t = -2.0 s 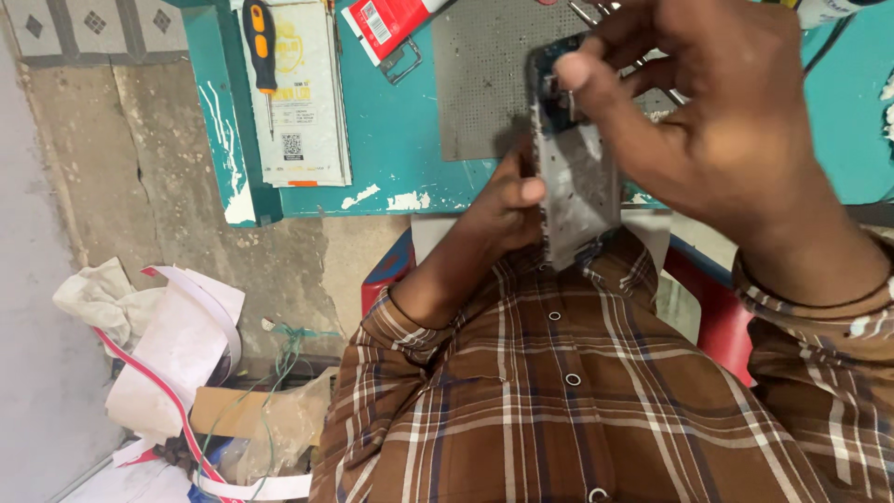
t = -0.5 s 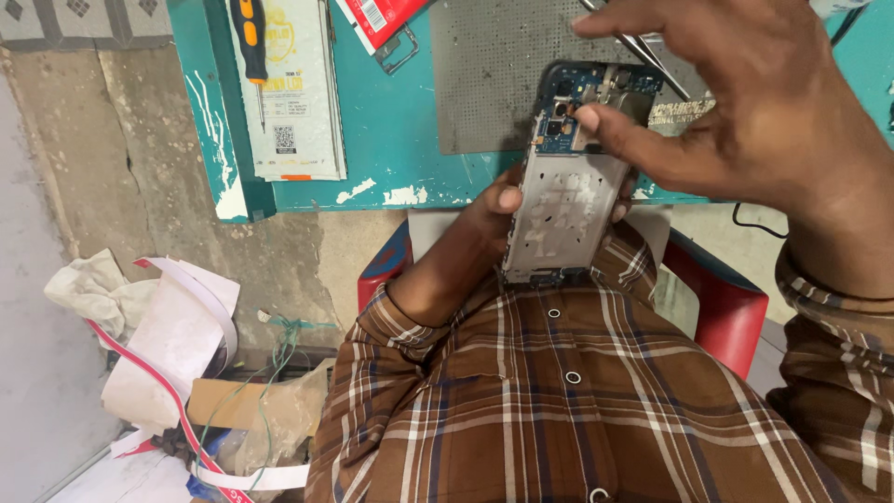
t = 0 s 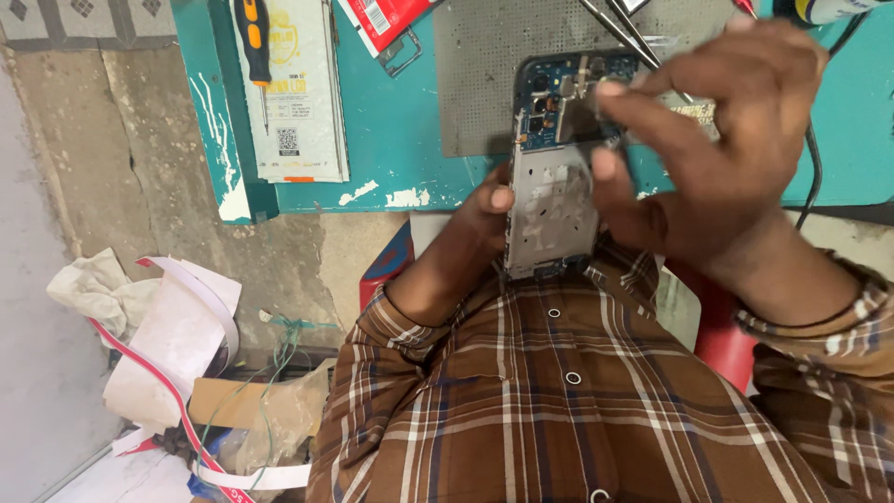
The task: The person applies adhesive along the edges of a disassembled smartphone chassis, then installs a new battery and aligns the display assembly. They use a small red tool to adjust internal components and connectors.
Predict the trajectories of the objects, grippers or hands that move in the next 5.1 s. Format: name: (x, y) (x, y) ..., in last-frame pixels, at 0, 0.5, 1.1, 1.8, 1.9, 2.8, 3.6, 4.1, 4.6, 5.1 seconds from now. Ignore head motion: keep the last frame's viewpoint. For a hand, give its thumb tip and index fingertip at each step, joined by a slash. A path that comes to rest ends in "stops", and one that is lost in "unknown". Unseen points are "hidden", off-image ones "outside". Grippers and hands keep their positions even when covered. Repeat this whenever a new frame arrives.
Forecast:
smartphone chassis: (562, 165) (541, 135) (521, 143) (527, 136) (558, 120) (551, 80) (541, 82) (558, 75) stops
black and orange screwdriver: (256, 47) (256, 47) (256, 47) (256, 47) (256, 47) (256, 47) (256, 47) (256, 47) (233, 41) (235, 43)
left hand: (510, 197)/(577, 160) (532, 198)/(547, 98) (525, 208)/(514, 98) (402, 72)/(532, 53) (438, 48)/(536, 66) (453, 83)/(481, 62) (454, 113)/(372, 22) (322, 110)/(267, 84) (255, 115)/(249, 110) (253, 113)/(248, 105)
right hand: (598, 152)/(602, 101) (551, 221)/(631, 111) (541, 224)/(596, 101) (576, 223)/(585, 132) (620, 171)/(585, 120) (578, 150)/(620, 65) (563, 154)/(618, 61) (457, 150)/(447, 109) (317, 119)/(337, 71) (324, 120)/(350, 94)

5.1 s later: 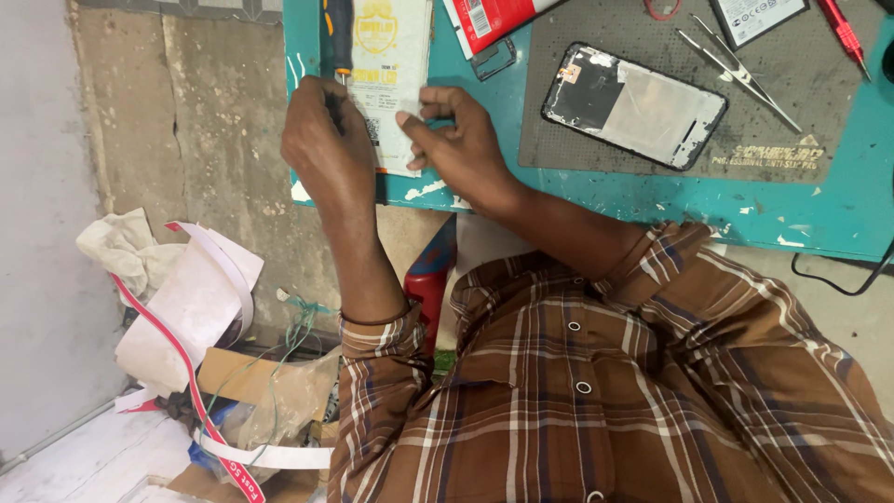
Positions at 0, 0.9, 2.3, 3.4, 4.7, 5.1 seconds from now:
white padded envelope with yellow logo: (383, 77) (552, 74) (496, 55) (449, 74) (344, 26) (377, 42)
replacement display with flex cable: hidden hidden hidden (585, 120) (661, 111) (751, 75)
black and orange screwdriver: (338, 36) (357, 45) (357, 45) hidden hidden hidden
orange and white Mercury packet: hidden (427, 106) (450, 151) stops
left hand: (339, 104)/(337, 96) (470, 205)/(353, 96) (373, 83)/(444, 15) (383, 68)/(450, 1) (330, 11)/outside (384, 42)/(268, 8)
right hand: (402, 118)/(426, 94) (548, 129)/(542, 89) (573, 127)/(563, 119) (576, 119)/(581, 79) (656, 181)/(765, 71) (755, 151)/(848, 40)

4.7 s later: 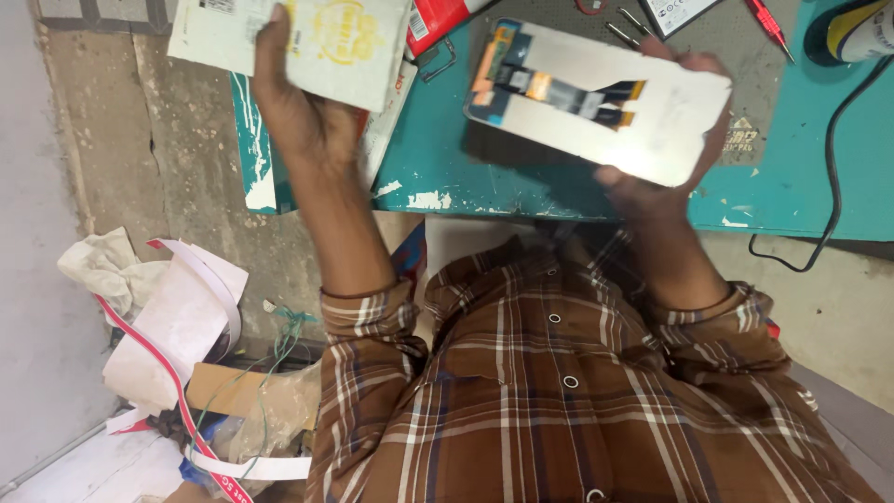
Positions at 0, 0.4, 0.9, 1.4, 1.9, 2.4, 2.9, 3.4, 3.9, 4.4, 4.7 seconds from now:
smartphone chassis: (605, 100) (605, 100) (605, 100) (605, 100) (605, 100) (605, 100) (616, 114) (599, 122) (634, 83) (602, 92) (620, 96)
white padded envelope with yellow logo: (291, 35) (324, 50) (347, 63) stops
replacement display with flex cable: (598, 102) (680, 63) (665, 86) (666, 92) (673, 98) (773, 94) (748, 141) (750, 148) (772, 141) (752, 123) (752, 125)
left hand: (271, 21)/outside (333, 49)/(205, 20) (571, 85)/(547, 65) (574, 71)/(557, 53) (607, 47)/(587, 34) (528, 149)/(554, 51) (552, 115)/(591, 44) (544, 128)/(582, 89) (593, 67)/(599, 17) (475, 43)/(578, 29) (521, 44)/(602, 58)
right hand: (599, 171)/(690, 58) (688, 135)/(767, 24) (650, 162)/(748, 59) (635, 164)/(747, 63) (636, 165)/(744, 70) (829, 154)/(845, 62) (843, 127)/(753, 94) (846, 139)/(744, 102) (860, 154)/(772, 103) (824, 127)/(746, 95) (825, 126)/(749, 93)

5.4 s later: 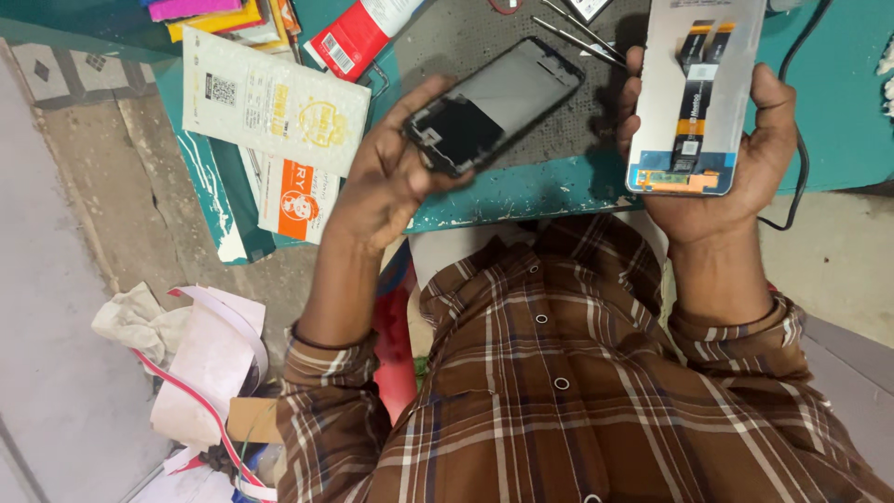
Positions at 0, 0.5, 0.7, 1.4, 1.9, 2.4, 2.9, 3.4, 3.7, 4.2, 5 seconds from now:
smartphone chassis: (494, 106) (465, 93) (450, 111) (482, 123) (529, 197) (568, 218) (470, 89) (485, 81) (487, 84) (485, 87) (480, 93)
replacement display with flex cable: (696, 84) (684, 81) (686, 78) (598, 105) (648, 82) (615, 77) (594, 83) (577, 113) (566, 124) (567, 141) (560, 135)
left hand: (428, 170)/(441, 83) (454, 135)/(400, 73) (406, 125)/(393, 65) (444, 76)/(480, 25) (498, 206)/(549, 111) (581, 225)/(610, 137) (386, 34)/outside (383, 40)/outside (387, 51)/outside (378, 66)/(429, 6) (392, 86)/(429, 16)
right hand: (778, 72)/(678, 48) (761, 85)/(660, 53) (766, 77)/(660, 53) (593, 197)/(631, 96) (730, 56)/(604, 54) (681, 65)/(582, 46) (610, 153)/(639, 46) (599, 190)/(655, 54) (590, 203)/(653, 55) (582, 212)/(651, 47) (589, 203)/(634, 40)

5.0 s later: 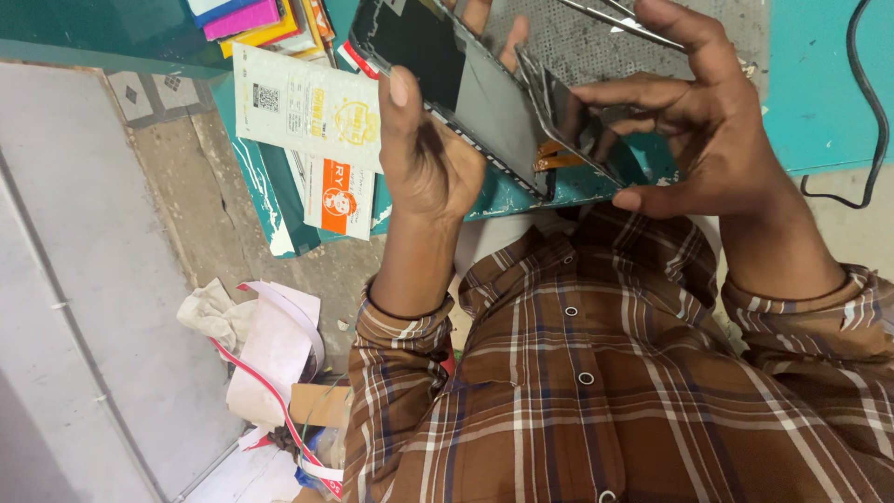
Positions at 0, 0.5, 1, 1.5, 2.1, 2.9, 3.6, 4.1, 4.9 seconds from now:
smartphone chassis: (454, 84) (453, 87) (461, 85) (471, 82) (470, 97) (453, 98) (446, 111) (455, 113) (461, 113)
replacement display with flex cable: (570, 119) (574, 115) (588, 117) (592, 68) (558, 81) (541, 63) (542, 56) stops
left hand: (392, 83)/(430, 11) (389, 82)/(428, 17) (401, 72)/(424, 12) (418, 47)/(423, 6) (420, 66)/(433, 31) (398, 77)/(424, 28) (393, 109)/(406, 52) (403, 113)/(405, 59) (413, 111)/(400, 60)
right hand: (608, 188)/(641, 12) (605, 187)/(653, 1) (601, 178)/(641, 11) (603, 101)/(605, 6) (564, 106)/(578, 76) (550, 126)/(541, 111) (543, 115)/(531, 107) (537, 119)/(527, 101) (548, 118)/(533, 100)

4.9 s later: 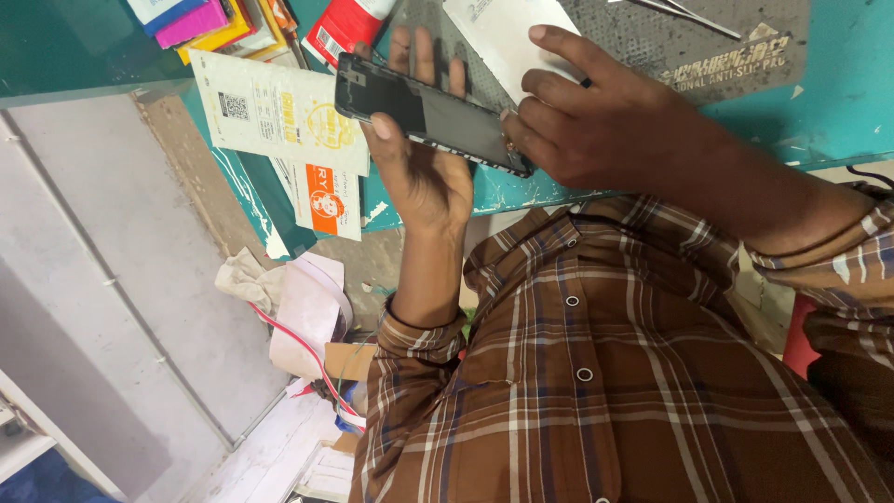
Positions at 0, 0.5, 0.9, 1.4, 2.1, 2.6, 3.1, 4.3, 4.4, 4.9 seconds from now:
smartphone chassis: (433, 115) (432, 116) (430, 115) (435, 117) (445, 108) (450, 97) (453, 98) (444, 127) (434, 132) (419, 127)
replacement display with flex cable: (514, 45) (517, 42) (521, 42) (524, 46) (520, 51) (524, 53) (526, 53) (544, 108) (526, 119) (538, 131)
left hand: (375, 125)/(364, 55) (371, 131)/(364, 53) (370, 127)/(365, 55) (378, 140)/(366, 59) (389, 91)/(367, 59) (395, 77)/(376, 53) (400, 78)/(382, 52) (396, 132)/(386, 54) (384, 151)/(382, 66) (373, 166)/(377, 92)
right hand: (529, 115)/(511, 97) (530, 123)/(515, 115) (539, 129)/(527, 115) (538, 142)/(511, 129) (557, 93)/(539, 60) (581, 67)/(594, 42) (534, 74)/(558, 23) (564, 165)/(542, 58) (569, 184)/(564, 62) (572, 201)/(590, 54)

